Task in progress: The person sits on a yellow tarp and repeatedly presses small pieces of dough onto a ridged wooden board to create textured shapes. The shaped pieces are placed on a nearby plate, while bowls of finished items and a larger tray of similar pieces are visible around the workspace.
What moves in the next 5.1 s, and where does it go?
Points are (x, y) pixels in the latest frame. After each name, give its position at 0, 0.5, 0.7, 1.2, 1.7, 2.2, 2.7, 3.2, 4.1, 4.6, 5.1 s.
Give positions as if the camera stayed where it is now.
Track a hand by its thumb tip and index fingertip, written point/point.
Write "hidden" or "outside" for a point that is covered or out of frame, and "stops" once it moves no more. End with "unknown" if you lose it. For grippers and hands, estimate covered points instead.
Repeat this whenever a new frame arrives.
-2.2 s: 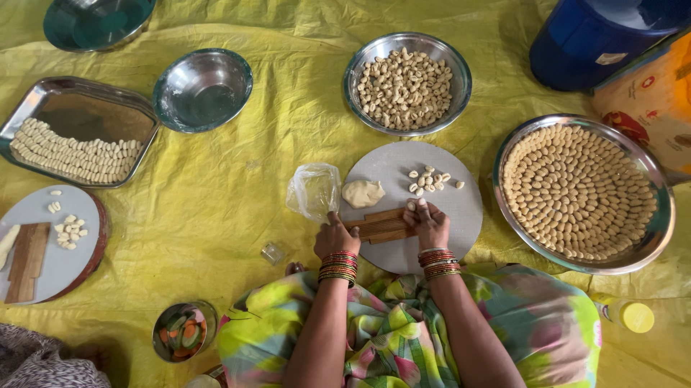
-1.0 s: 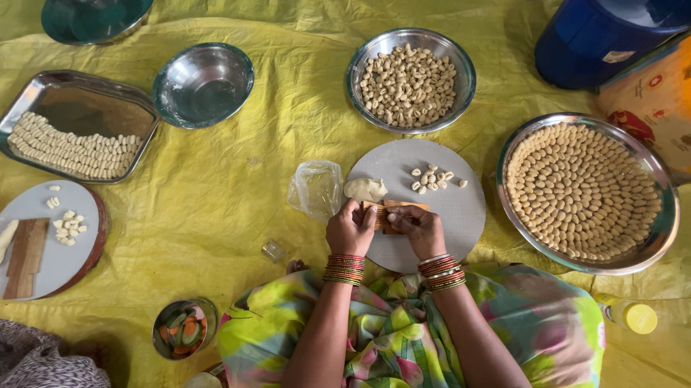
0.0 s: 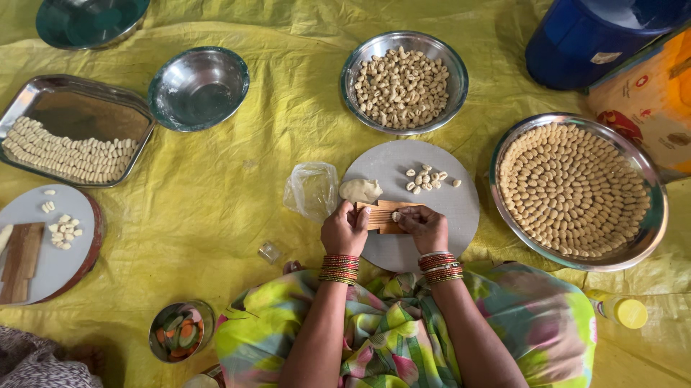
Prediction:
ridged wooden board: (385, 218) (386, 217) (386, 218) (388, 219) (382, 230) (391, 232) (379, 232) (402, 229) (392, 232) (394, 242) (402, 242)
large lump of dough: (360, 191) (360, 191) (360, 191) (360, 191) (360, 191) (360, 191) (360, 191) (350, 196) (442, 223) (471, 254) (499, 305)
small dough piece: (395, 217) (402, 216) (404, 217) (410, 219) (406, 226) hidden hidden hidden hidden hidden hidden
left hand: (368, 209)/(355, 218) (367, 209)/(354, 218) (367, 209)/(354, 218) (365, 210)/(354, 219) (357, 225)/(346, 230) (356, 228)/(342, 232) (355, 234)/(340, 225) (366, 243)/(355, 231) (361, 242)/(359, 236) (367, 247)/(361, 234) (371, 250)/(365, 237)
right hand: (400, 217)/(401, 212) (405, 217)/(407, 214) (411, 216)/(410, 213) (421, 220)/(418, 216) (395, 229)/(404, 218) (433, 215)/(444, 197) (415, 227)/(409, 216) (354, 216)/(348, 187) (455, 221)/(447, 209) (500, 250)/(472, 224) (516, 269)/(506, 284)

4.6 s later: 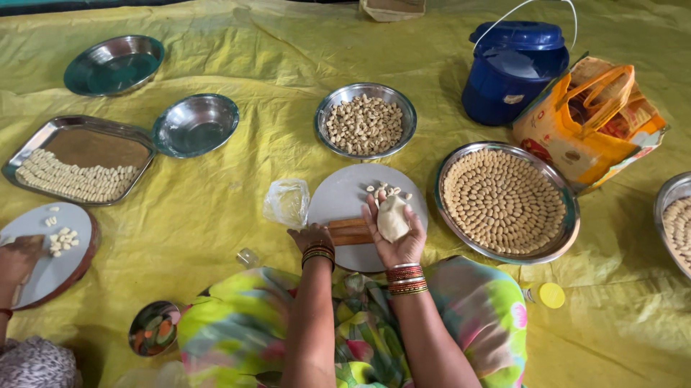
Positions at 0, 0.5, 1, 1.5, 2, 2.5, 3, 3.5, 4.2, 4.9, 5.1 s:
ridged wooden board: (348, 232) (354, 231) (355, 229) (329, 206) stops
large lump of dough: (393, 218) (415, 254) (395, 254) (359, 230) (332, 226) (350, 245) (345, 242) (346, 244) (308, 225) (330, 225) (330, 219)
small dough piece: hidden hidden hidden hidden hidden hidden (361, 218) (377, 201) (380, 208) (344, 228) (351, 224)
left hand: (325, 237)/(322, 229) (328, 239)/(324, 230) (329, 250)/(329, 230) (331, 203)/(332, 198) (314, 199)/(348, 188) (358, 227)/(370, 237) (359, 227)/(362, 234) (351, 222)/(357, 230) (288, 200)/(296, 208) (330, 201)/(324, 201) (345, 210)/(336, 207)
right hand: (410, 209)/(393, 196) (423, 223)/(418, 236) (406, 222)/(396, 234) (379, 226)/(369, 219) (351, 223)/(340, 210) (367, 230)/(360, 220) (360, 227)/(356, 215) (380, 202)/(381, 196) (382, 206)/(382, 206) (346, 225)/(345, 222) (340, 229)/(340, 225)

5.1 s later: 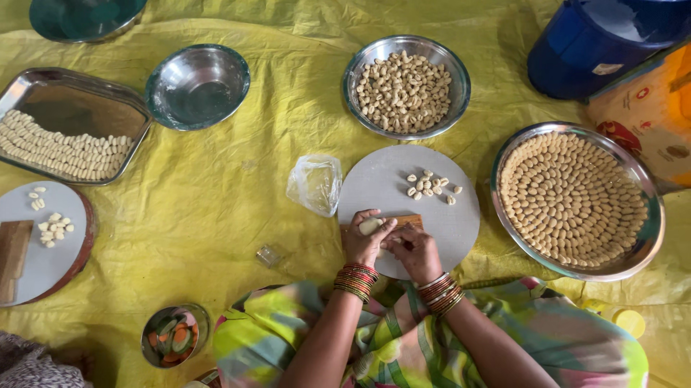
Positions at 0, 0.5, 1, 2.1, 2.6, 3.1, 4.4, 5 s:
ridged wooden board: (397, 223) (383, 234) (388, 230) (388, 223) (386, 224) (389, 228) stops
large lump of dough: (371, 227) (344, 234) (339, 224) (354, 227) (353, 227) (352, 228) (381, 249) (384, 256)
small dough piece: (397, 237) (410, 221) hidden hidden (407, 226) (415, 226) hidden hidden
left hand: (392, 221)/(379, 214) (354, 236)/(339, 231) (354, 223)/(342, 221) (372, 220)/(364, 221) (370, 219)/(362, 222) (368, 223)/(360, 225) (384, 215)/(384, 233) (393, 226)/(401, 241)
right hand: (385, 245)/(385, 238) (413, 224)/(415, 227) (431, 224)/(424, 218) (404, 228)/(403, 223) (411, 226)/(411, 222) (422, 227)/(421, 224) (398, 243)/(393, 219) (404, 239)/(397, 230)

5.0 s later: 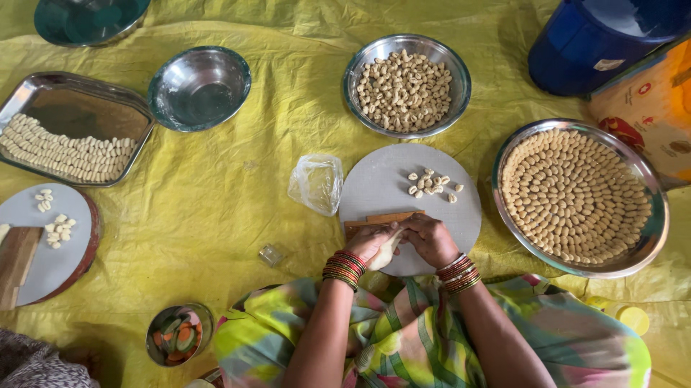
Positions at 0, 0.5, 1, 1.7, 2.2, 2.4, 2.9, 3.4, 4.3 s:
large lump of dough: (384, 252) (376, 246) (361, 240) (374, 250) (380, 252) (376, 250) (359, 240) (342, 231) (352, 251)
small dough piece: hidden (427, 208) (428, 208) (404, 223) hidden hidden hidden (414, 224) hidden
left hand: (394, 223)/(402, 238) (385, 224)/(389, 227) (373, 212)/(364, 233) (383, 223)/(379, 235) (390, 228)/(388, 234) (388, 228)/(385, 233) (359, 214)/(359, 220) (346, 227)/(337, 229) (365, 220)/(357, 232)
right hand: (405, 235)/(397, 227) (430, 212)/(429, 202) (436, 209)/(434, 209) (406, 228)/(403, 218) (397, 237)/(394, 227) (399, 235)/(396, 227) (417, 222)/(418, 216) (415, 224)/(414, 221) (425, 221)/(421, 220)

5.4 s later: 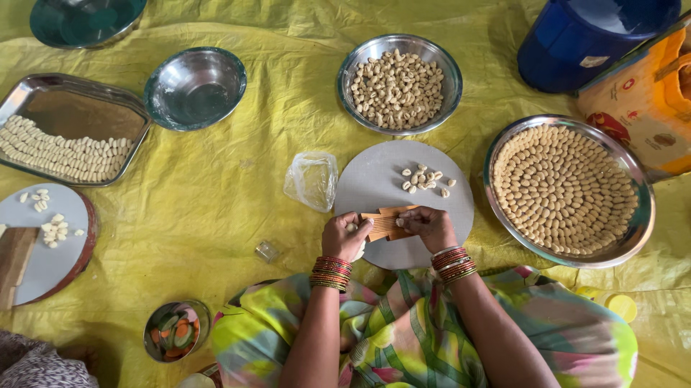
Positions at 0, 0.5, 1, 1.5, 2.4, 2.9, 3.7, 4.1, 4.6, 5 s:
large lump of dough: (356, 244) (355, 246) (345, 250) (339, 226) (372, 246) (376, 253) (361, 241) (347, 228) hidden hidden
left hand: (371, 220)/(362, 231) (369, 222)/(360, 234) (354, 226)/(348, 232) (343, 220)/(332, 224) (387, 222)/(386, 228) (389, 231)/(379, 230) (362, 222)/(367, 226) (356, 224)/(341, 225) (356, 228)/(337, 227) (352, 223)/(339, 227)
right hand: (405, 223)/(403, 218) (413, 223)/(411, 219) (422, 220)/(417, 218) (411, 221)/(415, 215) (386, 242)/(383, 230) (393, 242)/(390, 228) (426, 208)/(422, 201) (418, 209)/(414, 206) (415, 211)/(411, 212) (413, 215)/(414, 215)

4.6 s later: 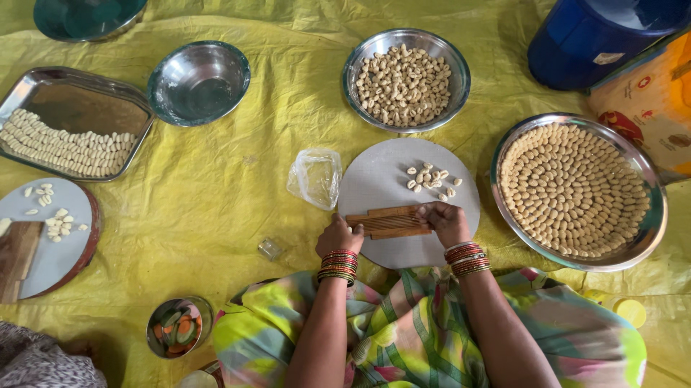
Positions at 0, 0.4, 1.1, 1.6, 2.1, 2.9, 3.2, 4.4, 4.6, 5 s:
left hand: (361, 226)/(342, 224) (358, 221)/(344, 225) (367, 217)/(359, 222) (365, 216)/(354, 223) (365, 217)/(355, 224) (367, 220)/(356, 224) (367, 220)/(356, 225) (363, 220)/(353, 225) (362, 221)/(351, 225) (354, 223)/(344, 228)
right hand: (423, 209)/(418, 211) (420, 213)/(421, 213) (444, 202)/(431, 201) (448, 204)/(441, 200) (414, 218)/(412, 213) (402, 222)/(402, 217) (405, 222)/(407, 217) (424, 216)/(422, 214) (430, 211)/(424, 207) (422, 217)/(425, 210)

